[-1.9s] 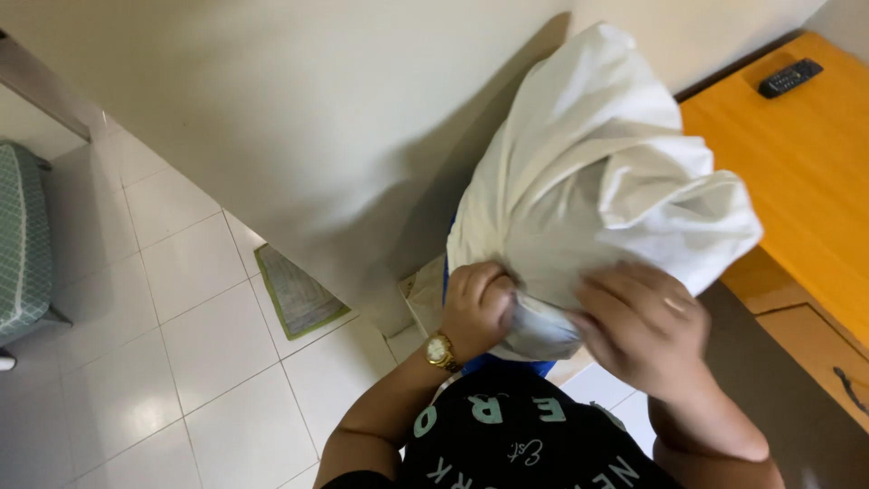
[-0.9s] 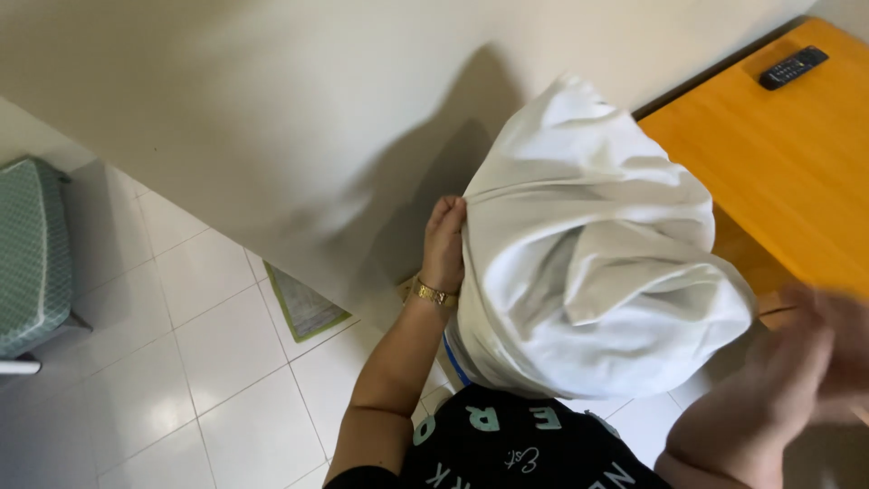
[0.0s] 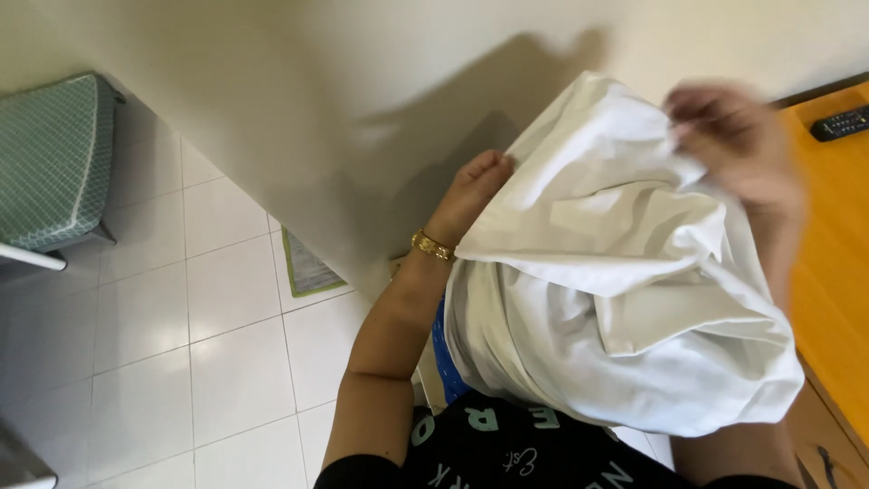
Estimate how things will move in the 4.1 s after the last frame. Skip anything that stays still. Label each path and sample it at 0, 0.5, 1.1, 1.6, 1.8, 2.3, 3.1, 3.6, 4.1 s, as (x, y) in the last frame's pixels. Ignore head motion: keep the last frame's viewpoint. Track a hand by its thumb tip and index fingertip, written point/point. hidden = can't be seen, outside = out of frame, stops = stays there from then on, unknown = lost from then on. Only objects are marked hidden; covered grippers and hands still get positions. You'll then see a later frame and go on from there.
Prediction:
white pillowcase: (618, 265) (580, 245) (571, 240) (561, 234) (532, 196) (458, 168) (436, 197) (471, 184) (451, 189)
blue patterned pillow: (447, 356) (451, 379) (426, 283) (458, 350) (468, 372) (486, 334) (459, 342) (455, 342) (453, 334)
left hand: (514, 167)/(520, 172) (470, 189)/(467, 175) (516, 358)/(505, 332) (549, 401)/(544, 392) (530, 326)/(510, 299) (470, 275)/(464, 276) (406, 321)/(374, 306) (403, 263)/(403, 252) (353, 247)/(358, 238)
right hand: (684, 126)/(683, 109) (609, 128)/(601, 121) (624, 136)/(600, 123) (619, 144)/(612, 134) (604, 147)/(603, 140) (527, 229)/(526, 225) (496, 273)/(499, 268) (549, 227)/(553, 216) (539, 268)/(541, 272)

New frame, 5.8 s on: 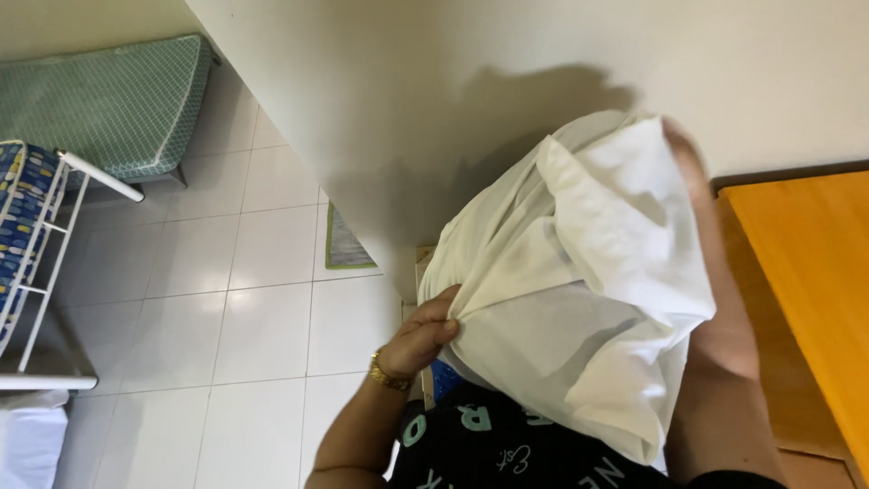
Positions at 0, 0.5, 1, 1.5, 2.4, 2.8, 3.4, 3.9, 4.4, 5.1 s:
white pillowcase: (577, 278) (584, 302) (539, 300) (551, 289) (574, 292) (583, 297) (584, 243) (554, 201) (519, 193) (507, 202)
blue patterned pillow: (445, 378) hidden hidden hidden hidden hidden (450, 402) (509, 358) (492, 356) (490, 356)
left hand: (446, 324)/(476, 301) (523, 201)/(514, 199) (505, 167)/(504, 171) (490, 209)/(489, 214) (504, 198)/(507, 188) (552, 171)/(549, 171) (546, 348)/(547, 333) (496, 275)/(497, 283) (434, 284)/(431, 289) (425, 290)/(421, 295)
right hand: (671, 130)/(662, 116) (666, 170)/(652, 149) (680, 191)/(674, 189) (622, 210)/(627, 195) (746, 146)/(730, 141) (707, 196)/(677, 182) (716, 187)/(680, 167) (581, 272)/(600, 263) (550, 295)/(558, 299) (556, 290)/(556, 290)

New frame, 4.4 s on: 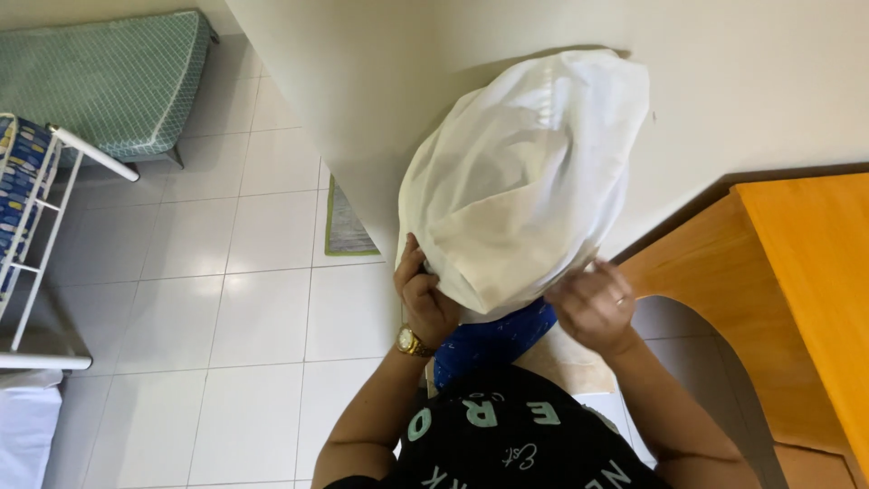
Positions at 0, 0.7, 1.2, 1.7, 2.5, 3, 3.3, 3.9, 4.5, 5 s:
white pillowcase: (523, 183) (510, 192) (500, 192) (585, 202) (657, 216) (648, 248) (659, 271) (631, 281) (583, 268) (566, 262)
blue patterned pillow: (492, 342) (489, 342) (481, 340) (487, 356) (464, 299) (449, 349) (450, 346) (446, 337) (457, 375) (447, 386)
left hand: (436, 271)/(433, 276) (427, 277)/(423, 282) (400, 299)/(400, 284) (518, 267)/(511, 252) (509, 351)/(512, 344) (480, 261)/(476, 260) (523, 232)/(507, 247) (504, 190)/(503, 198) (470, 176)/(476, 185) (468, 207)/(470, 213)
right hand: (549, 285)/(557, 289) (555, 280)/(555, 280) (549, 279)/(550, 274) (636, 215)/(642, 198) (755, 187)/(753, 183) (728, 249)/(730, 239) (719, 287)/(723, 273) (690, 334)/(697, 312) (661, 361)/(674, 320) (645, 226)/(665, 203)

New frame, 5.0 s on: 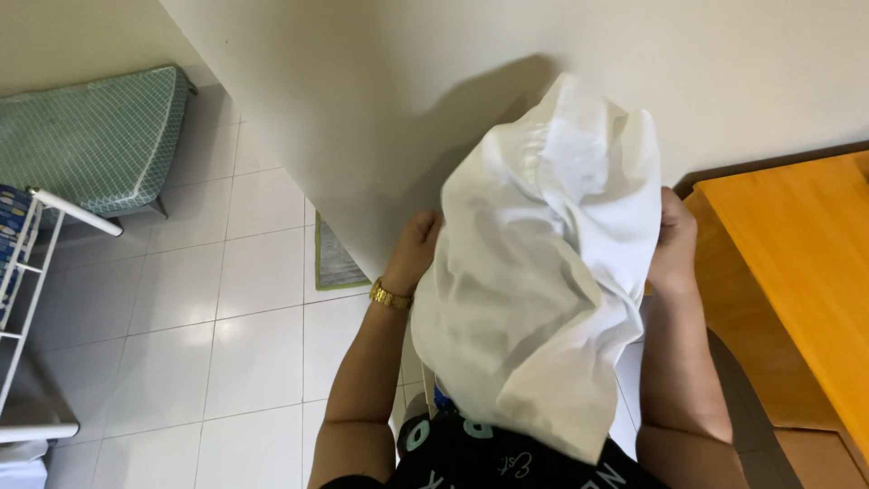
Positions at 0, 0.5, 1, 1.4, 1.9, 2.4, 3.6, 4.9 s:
white pillowcase: (543, 265) (560, 233) (529, 210) (516, 198) (506, 192) (489, 185) (488, 188) (638, 266)
blue patterned pillow: (443, 398) (446, 375) (475, 357) (483, 351) (483, 349) (476, 341) (474, 346) (449, 323)
left hand: (447, 223)/(449, 229) (439, 260)/(448, 241) (427, 277)/(429, 277) (479, 259)/(476, 250) (461, 274)/(455, 280) (434, 278)/(430, 286) (442, 306)/(440, 310) (469, 228)/(468, 241)
right hand: (611, 223)/(626, 201) (631, 200)/(631, 186) (619, 159)/(611, 150) (613, 156)/(605, 147) (591, 114)/(592, 110) (563, 180)/(582, 170) (535, 264)/(547, 238) (759, 299)/(764, 301)

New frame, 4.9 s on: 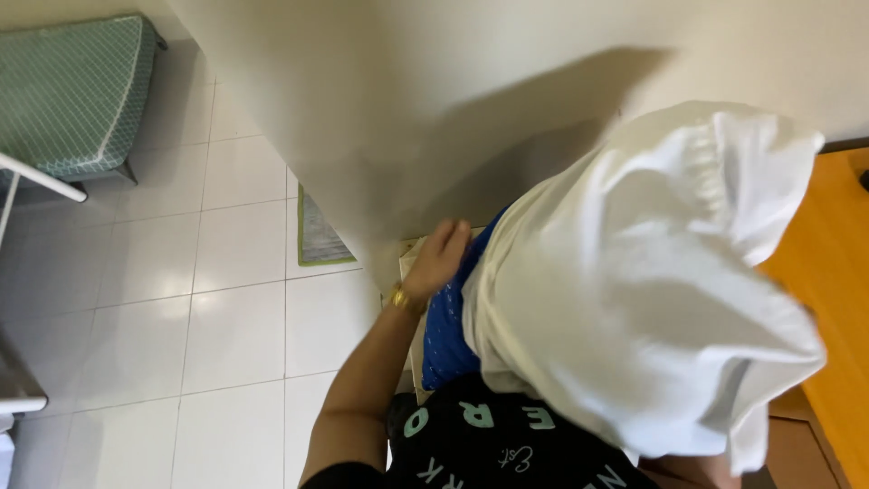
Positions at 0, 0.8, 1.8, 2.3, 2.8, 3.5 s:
white pillowcase: (645, 278) (614, 289) (519, 181) (485, 187) (414, 220) (438, 245)
blue patterned pillow: (447, 329) (445, 352) (478, 351) (481, 355) (478, 354) (496, 371)
left hand: (470, 229)/(469, 242) (489, 226)/(480, 221) (451, 281)/(447, 277) (414, 268)/(341, 243) (401, 223)/(386, 192) (447, 260)/(434, 234)
right hand: (764, 317)/(767, 319) (699, 364)/(703, 343) (572, 174)/(573, 160) (589, 150)/(589, 139) (513, 264)/(514, 263) (536, 212)/(534, 197)

